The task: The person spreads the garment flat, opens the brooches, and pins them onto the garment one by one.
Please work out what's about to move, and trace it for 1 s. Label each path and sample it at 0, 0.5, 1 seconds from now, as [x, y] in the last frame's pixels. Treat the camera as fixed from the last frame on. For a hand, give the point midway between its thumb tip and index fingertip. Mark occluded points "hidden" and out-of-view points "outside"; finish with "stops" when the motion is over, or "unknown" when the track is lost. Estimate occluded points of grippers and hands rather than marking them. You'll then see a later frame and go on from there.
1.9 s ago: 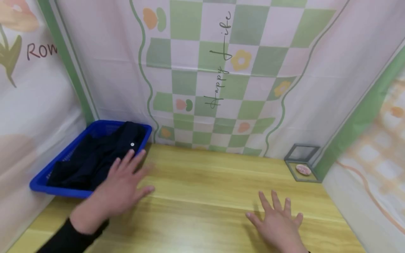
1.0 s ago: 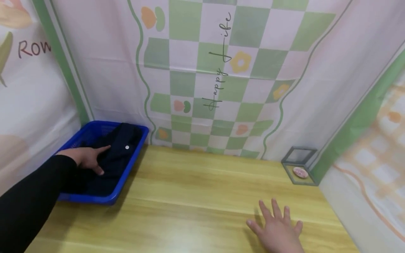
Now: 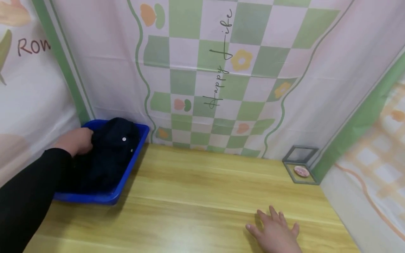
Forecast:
navy button-up shirt: [106, 156] [101, 139] hidden
left hand: [97, 142] [90, 117] unknown

